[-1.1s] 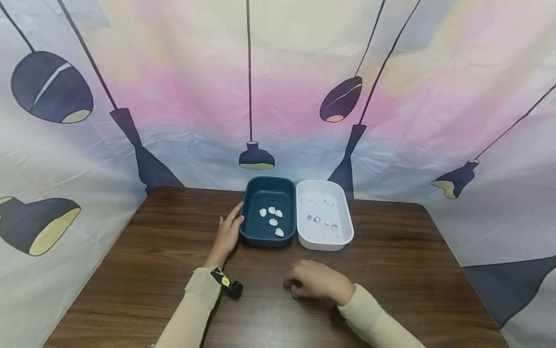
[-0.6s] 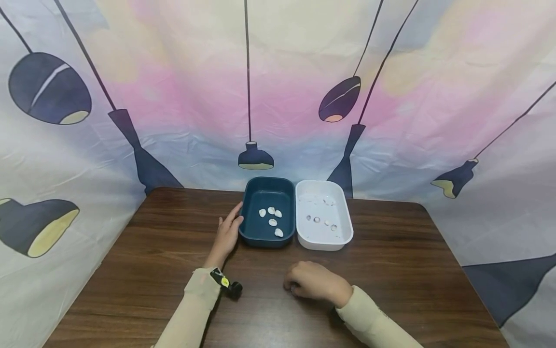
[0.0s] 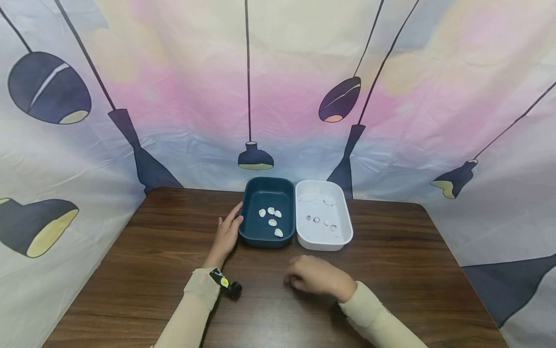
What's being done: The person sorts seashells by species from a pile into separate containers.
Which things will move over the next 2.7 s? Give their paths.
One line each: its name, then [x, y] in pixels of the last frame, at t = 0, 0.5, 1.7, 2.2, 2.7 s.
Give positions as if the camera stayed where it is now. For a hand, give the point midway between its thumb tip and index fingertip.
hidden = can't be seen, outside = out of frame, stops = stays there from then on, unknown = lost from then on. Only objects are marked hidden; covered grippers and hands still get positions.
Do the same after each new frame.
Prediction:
small grayish seashell: [291, 281] [290, 280] [311, 240] [313, 227] hidden
right hand: [284, 285] [284, 283] [303, 243] [305, 228] [305, 227]

